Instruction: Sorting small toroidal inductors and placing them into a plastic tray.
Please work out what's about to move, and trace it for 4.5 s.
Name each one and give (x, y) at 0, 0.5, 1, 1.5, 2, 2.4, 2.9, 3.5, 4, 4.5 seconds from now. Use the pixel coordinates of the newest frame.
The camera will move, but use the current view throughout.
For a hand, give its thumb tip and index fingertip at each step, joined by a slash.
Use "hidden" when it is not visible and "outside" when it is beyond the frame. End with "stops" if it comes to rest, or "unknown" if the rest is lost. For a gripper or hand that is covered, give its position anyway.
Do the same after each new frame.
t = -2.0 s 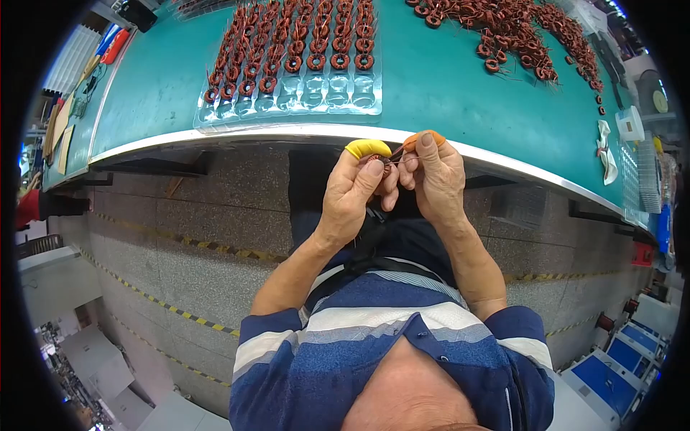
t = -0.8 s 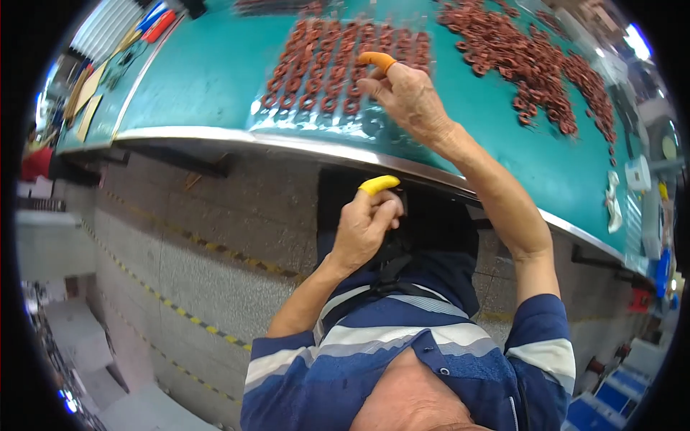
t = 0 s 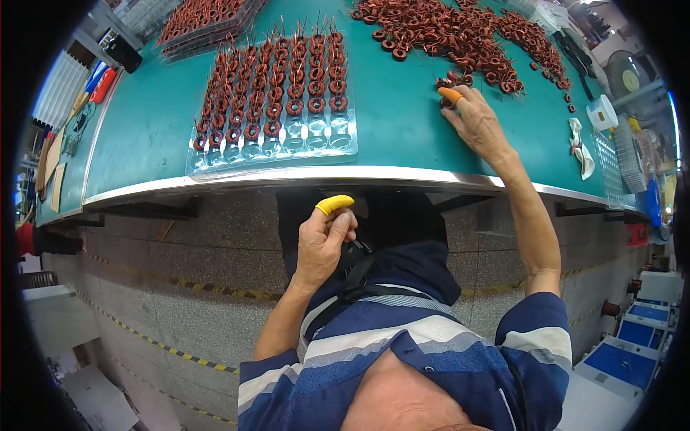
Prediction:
copper-wound toroidal inductor: (446, 102) (402, 159) (383, 176) (374, 163) (371, 167) (366, 169) (363, 188) (376, 174) (384, 185) (378, 179)
left hand: (347, 214)/(349, 203) (399, 164)/(404, 153) (392, 185)/(393, 159) (382, 164)/(387, 152) (388, 175)/(386, 156) (379, 178)/(377, 159) (375, 191)/(381, 177) (388, 176)/(384, 162) (391, 198)/(384, 169) (388, 179)/(394, 164)
right hand: (445, 110)/(445, 90) (399, 179)/(409, 138) (406, 154)/(392, 154) (425, 152)/(413, 141) (400, 161)/(399, 153) (414, 157)/(402, 167) (403, 165)/(392, 169) (411, 172)/(396, 178) (406, 179)/(401, 187) (404, 167)/(396, 165)

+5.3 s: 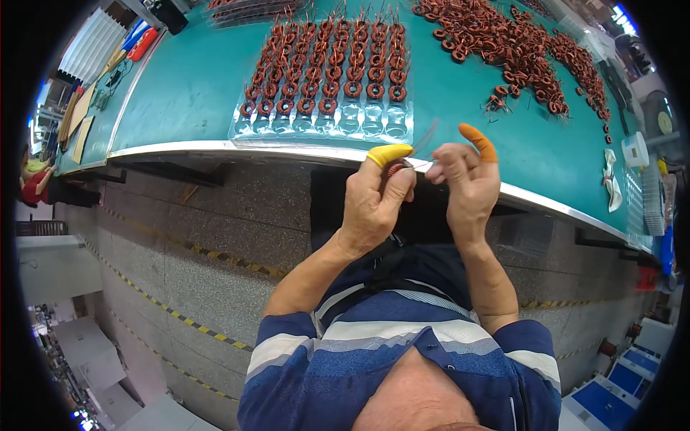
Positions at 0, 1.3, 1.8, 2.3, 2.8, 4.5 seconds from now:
copper-wound toroidal inductor: (398, 169) (351, 106) stops
copper-wound toroidal inductor: (495, 102) hidden hidden (467, 146) (446, 172) (415, 156)
left hand: (406, 169)/(408, 155) (346, 192)/(351, 183) (385, 190)/(389, 181) (482, 158)/(476, 126) (465, 183)/(459, 165) (429, 165)/(429, 143)
right hand: (445, 152)/(458, 126) (495, 117)/(484, 107) (514, 125)/(509, 121) (493, 134)/(482, 134) (483, 155)/(483, 141) (462, 167)/(453, 156)

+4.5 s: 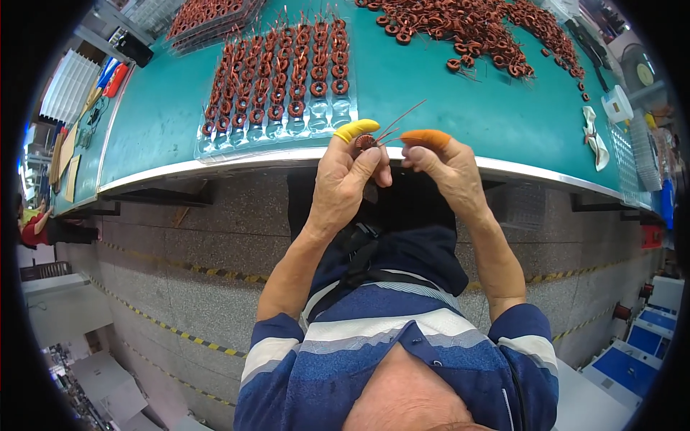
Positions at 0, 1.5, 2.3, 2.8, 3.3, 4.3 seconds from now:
copper-wound toroidal inductor: (365, 143) (350, 150) (382, 154) (373, 153) (320, 143) (317, 103)
left hand: (376, 149)/(376, 128) (350, 151)/(361, 134) (394, 168)/(379, 143) (373, 149)/(379, 132) (326, 135)/(335, 125) (318, 98)/(313, 89)
right hand: (415, 145)/(407, 136) (422, 113)/(411, 122) (402, 144)/(402, 159) (402, 133)/(393, 133) (426, 110)/(428, 97) (485, 53)/(485, 49)

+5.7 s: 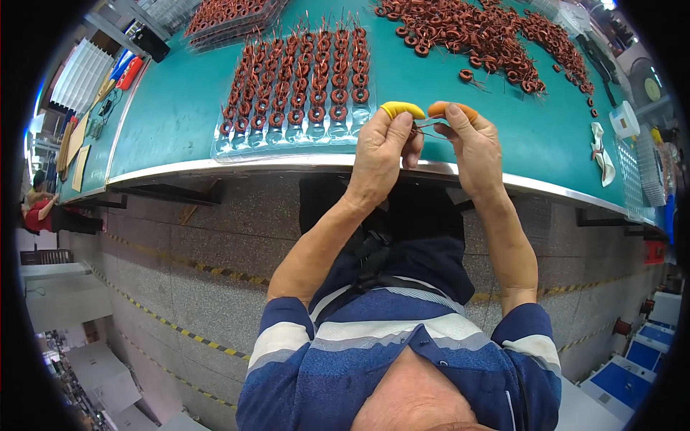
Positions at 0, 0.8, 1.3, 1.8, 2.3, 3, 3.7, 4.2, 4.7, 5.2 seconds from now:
copper-wound toroidal inductor: (410, 128) (408, 134) (407, 149) (395, 145) (397, 139) (410, 160) (400, 161) (383, 126) (359, 112) (359, 112)
copper-wound toroidal inductor: (466, 75) (466, 75) (466, 75) (466, 75) (466, 75) (466, 75) (466, 75) (466, 75) (466, 75) (450, 88)
left hand: (406, 113)/(421, 117) (422, 140)/(424, 128) (418, 150)/(421, 140) (405, 142)/(411, 138) (408, 141)/(407, 130) (423, 178)/(413, 153) (410, 157)/(415, 153) (368, 152)/(357, 131) (359, 178)/(359, 161) (387, 173)/(388, 157)
right hand: (459, 101)/(439, 106) (456, 115)/(441, 124) (441, 125)/(435, 127) (440, 134)/(424, 128) (460, 136)/(447, 135) (432, 155)/(429, 163) (426, 157)/(425, 141) (392, 111)/(393, 109) (374, 83)/(391, 78) (460, 98)/(460, 82)

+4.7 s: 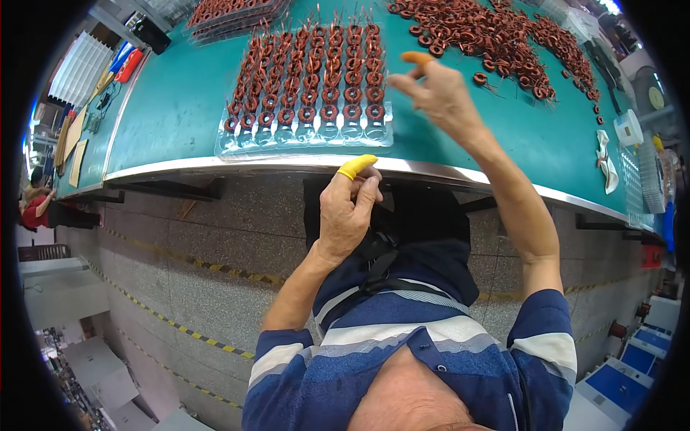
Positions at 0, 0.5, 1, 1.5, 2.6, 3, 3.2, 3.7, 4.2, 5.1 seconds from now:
copper-wound toroidal inductor: (480, 79) (468, 92) (422, 164) (426, 169) (404, 155) (384, 145) (388, 149) (399, 175) (396, 170) hidden
left hand: (374, 180)/(373, 162) (403, 176)/(404, 160) (419, 142)/(426, 147) (441, 177)/(435, 157) (417, 153)/(418, 154) (399, 147)/(399, 132) (407, 153)/(404, 133) (389, 160)/(402, 167) (403, 168)/(408, 160) (403, 213)/(410, 191)
right hand: (392, 82)/(409, 77) (476, 102)/(477, 86) (447, 156)/(453, 129) (446, 146)/(432, 151) (437, 139)/(430, 140) (426, 142)/(420, 130) (419, 143)/(403, 145) (423, 146)/(416, 144) (435, 155)/(427, 152) (427, 176)/(416, 187)

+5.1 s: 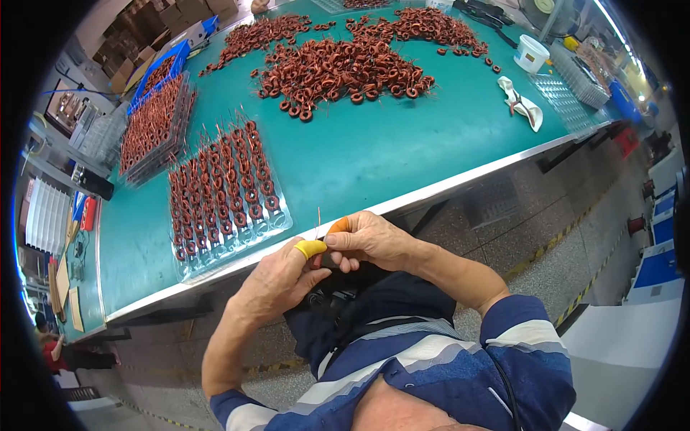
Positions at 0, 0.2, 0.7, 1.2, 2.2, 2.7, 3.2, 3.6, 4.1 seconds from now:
copper-wound toroidal inductor: hidden hidden (305, 243) (289, 247) (270, 218) hidden hidden hidden (281, 217)
copper-wound toroidal inductor: hidden hidden hidden hidden (376, 90) (351, 132) (308, 210) (334, 215) (321, 219)
left hand: (322, 272)/(319, 252) (318, 264)/(319, 251) (318, 248)/(308, 230) (298, 241)/(303, 228) (275, 212)/(267, 209) (257, 215)/(247, 208) (295, 206)/(303, 193) (315, 206)/(327, 202) (310, 208)/(325, 203)
right hand: (328, 233)/(327, 245) (330, 229)/(329, 240) (322, 221)/(325, 228) (309, 229)/(306, 218) (377, 94)/(379, 80) (377, 78)/(381, 87) (311, 196)/(310, 189) (342, 213)/(354, 208) (354, 188)/(343, 190)

